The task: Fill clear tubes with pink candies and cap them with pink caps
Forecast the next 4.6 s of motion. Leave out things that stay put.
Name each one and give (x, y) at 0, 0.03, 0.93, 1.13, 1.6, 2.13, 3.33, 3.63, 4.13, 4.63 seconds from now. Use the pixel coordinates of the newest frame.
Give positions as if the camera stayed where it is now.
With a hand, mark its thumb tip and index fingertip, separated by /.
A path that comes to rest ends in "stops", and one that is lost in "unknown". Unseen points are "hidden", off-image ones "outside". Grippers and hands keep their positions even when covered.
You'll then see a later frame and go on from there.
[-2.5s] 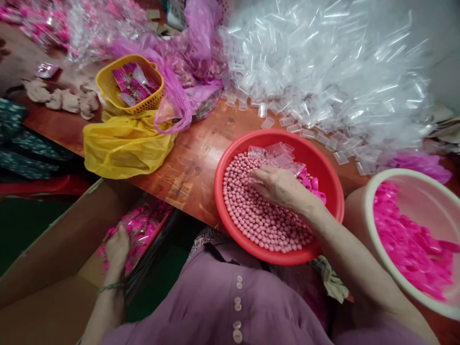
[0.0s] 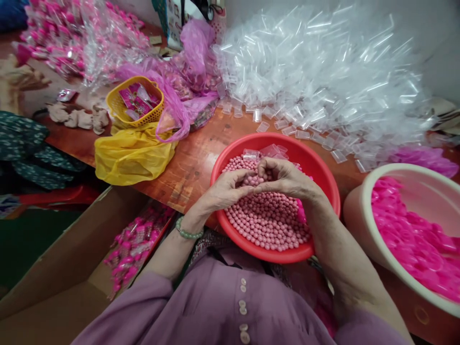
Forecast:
clear plastic candy tube: (253, 180) (253, 180) (261, 189) (259, 188) (249, 176) (249, 182) (249, 180) (250, 181) (248, 175) (246, 172)
pink plastic cap: hidden hidden hidden hidden (304, 177) (300, 179) (266, 183) (267, 182) (269, 175) (272, 173)
left hand: (260, 189)/(261, 183) (259, 189)/(259, 183) (265, 203)/(264, 185) (264, 200)/(262, 183) (259, 185)/(255, 176) (250, 173)/(260, 176) (233, 147)/(263, 178) (236, 148)/(266, 175) (234, 148)/(265, 168) (239, 151)/(258, 165)
right hand: (252, 194)/(263, 180) (252, 193)/(264, 180) (296, 182)/(297, 182) (296, 182)/(298, 180) (306, 174)/(302, 169) (299, 182)/(300, 177) (263, 198)/(263, 160) (259, 199)/(259, 170) (251, 188)/(275, 162) (249, 184)/(281, 164)

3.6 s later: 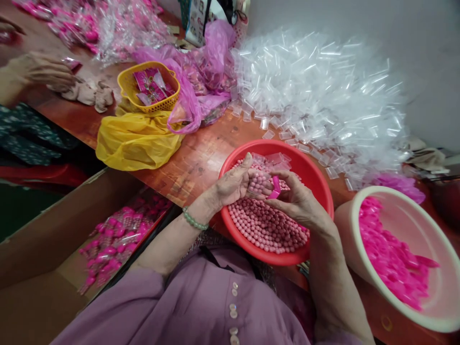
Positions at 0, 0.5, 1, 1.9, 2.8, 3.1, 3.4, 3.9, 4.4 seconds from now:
clear plastic candy tube: (259, 183) (257, 177) (256, 174) (254, 175) (257, 176) (259, 179) (259, 178) (265, 188) (266, 185)
pink plastic cap: (275, 186) (279, 180) (282, 179) (273, 177) (279, 169) (269, 172) (271, 172) (280, 169) (279, 169)
left hand: (251, 150)/(275, 180) (247, 150)/(274, 173) (252, 153)/(269, 169) (270, 189)/(268, 173) (273, 183)/(268, 179) (275, 186)/(268, 188) (272, 185)/(268, 188) (273, 191)/(278, 184) (277, 193)/(276, 189)
right hand: (265, 201)/(268, 174) (263, 190)/(285, 168) (260, 186)/(290, 172) (272, 175)/(281, 167) (280, 170)/(281, 167) (271, 174)/(270, 169) (273, 176)/(271, 170) (278, 172)/(280, 164) (278, 172)/(281, 164)

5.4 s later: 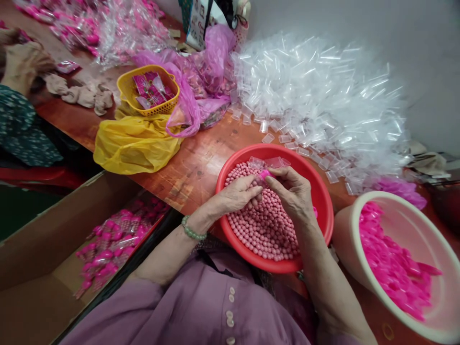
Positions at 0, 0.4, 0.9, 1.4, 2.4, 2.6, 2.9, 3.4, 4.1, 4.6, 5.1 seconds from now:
clear plastic candy tube: (257, 184) (257, 184) (258, 187) (250, 189) (153, 208) (115, 228) hidden hidden hidden hidden hidden
pink plastic cap: (264, 175) (262, 174) (262, 174) (257, 176) (155, 197) (118, 219) hidden hidden hidden hidden hidden
clear plastic candy tube: hidden hidden hidden hidden hidden hidden (289, 179) (287, 188) (256, 197) (254, 199) (261, 195)
left hand: (266, 188)/(261, 191) (270, 182)/(262, 185) (268, 183)/(265, 189) (261, 163)/(266, 184) (156, 191)/(163, 198) (123, 212)/(120, 222) (125, 205)/(121, 212) (252, 192)/(254, 187) (243, 198)/(246, 195) (243, 191)/(253, 179) (256, 202)/(266, 182)
right hand: (265, 178)/(267, 174) (248, 194)/(260, 169) (250, 191)/(261, 165) (243, 194)/(254, 163) (290, 185)/(291, 183) (288, 186)/(286, 184) (284, 178)/(288, 178) (282, 193)/(281, 181) (267, 207)/(259, 209) (258, 212)/(249, 195) (264, 209)/(256, 192)

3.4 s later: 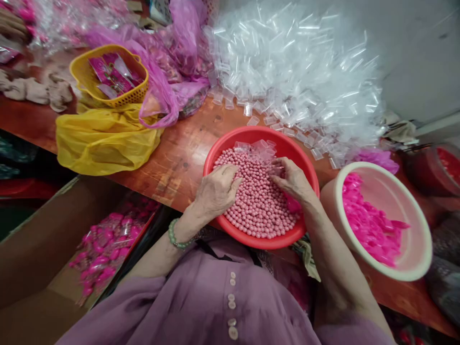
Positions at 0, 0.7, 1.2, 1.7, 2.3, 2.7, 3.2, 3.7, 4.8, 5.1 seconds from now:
clear plastic candy tube: (275, 170) (246, 182) (243, 184) (249, 179) (250, 174) (244, 169) stops
left hand: (239, 177)/(241, 172) (232, 184)/(235, 182) (231, 178)/(240, 164) (244, 186)/(253, 165) (257, 185)/(260, 172) (255, 175)/(247, 172) (256, 180)/(249, 167) (255, 178)/(248, 171) (255, 179)/(253, 170) (256, 179)/(255, 168)
right hand: (271, 175)/(269, 163) (258, 190)/(250, 193) (247, 195)/(237, 181) (252, 191)/(243, 177) (253, 186)/(245, 177) (246, 192)/(245, 192) (243, 195)/(238, 195) (254, 162)/(251, 162) (259, 162)/(257, 161) (260, 168)/(246, 156)

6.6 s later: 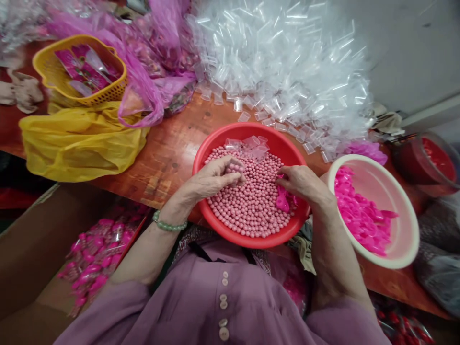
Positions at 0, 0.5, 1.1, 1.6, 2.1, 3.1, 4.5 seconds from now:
clear plastic candy tube: (234, 170) (231, 168) (228, 163) (233, 167) (230, 168) (230, 173) (236, 180)
pink plastic cap: (283, 178) (253, 167) (243, 167) (243, 156) (234, 158) (230, 159) (239, 166)
left hand: (244, 180)/(242, 171) (247, 184)/(242, 167) (251, 169)/(237, 166) (245, 177)/(244, 170) (244, 177)/(241, 172) (245, 174)/(238, 176) (238, 155)/(239, 164)
right hand: (278, 179)/(279, 183) (261, 151)/(266, 154) (245, 172)/(242, 162) (245, 157)/(245, 152) (238, 161)/(235, 157) (224, 182)/(223, 152) (228, 185)/(229, 155)

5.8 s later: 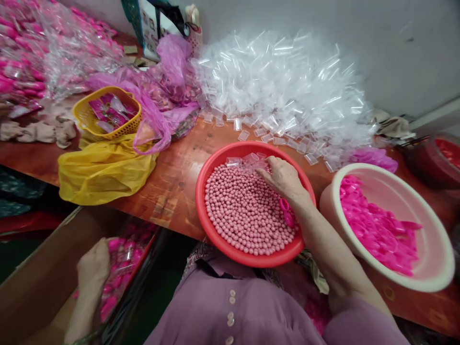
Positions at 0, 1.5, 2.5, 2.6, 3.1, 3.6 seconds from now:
clear plastic candy tube: (262, 167) (235, 192) (242, 187) (241, 186) (239, 190) (248, 201)
left hand: (117, 244)/(117, 253) (223, 181)/(224, 188) (247, 198)/(248, 182) (249, 198)/(246, 188) (249, 203)/(243, 190) (259, 209)/(253, 200)
right hand: (258, 169)/(262, 163) (244, 201)/(238, 203) (242, 200)/(244, 183) (242, 198)/(248, 184) (263, 186)/(266, 184) (285, 190)/(283, 186)

